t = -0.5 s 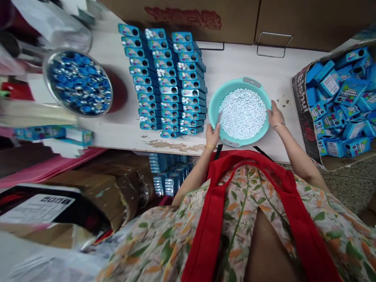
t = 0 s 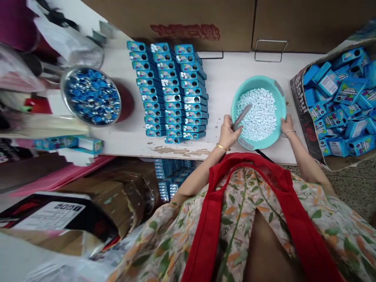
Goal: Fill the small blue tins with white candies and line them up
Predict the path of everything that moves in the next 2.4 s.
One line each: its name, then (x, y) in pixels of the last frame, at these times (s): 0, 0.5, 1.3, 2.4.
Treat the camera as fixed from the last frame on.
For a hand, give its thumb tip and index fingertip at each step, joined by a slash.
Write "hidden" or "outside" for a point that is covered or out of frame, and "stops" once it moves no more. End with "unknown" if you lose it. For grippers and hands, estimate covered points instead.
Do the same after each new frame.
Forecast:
teal plastic basin of white candies: (258, 113) (244, 115) (240, 111) (240, 111)
narrow metal scoop: (241, 117) (223, 104) (231, 103) (242, 116)
small blue tin: hidden hidden (311, 127) (270, 131)
left hand: (237, 122)/(228, 118) (223, 116)/(219, 111) (225, 112)/(228, 107) (237, 122)/(237, 116)

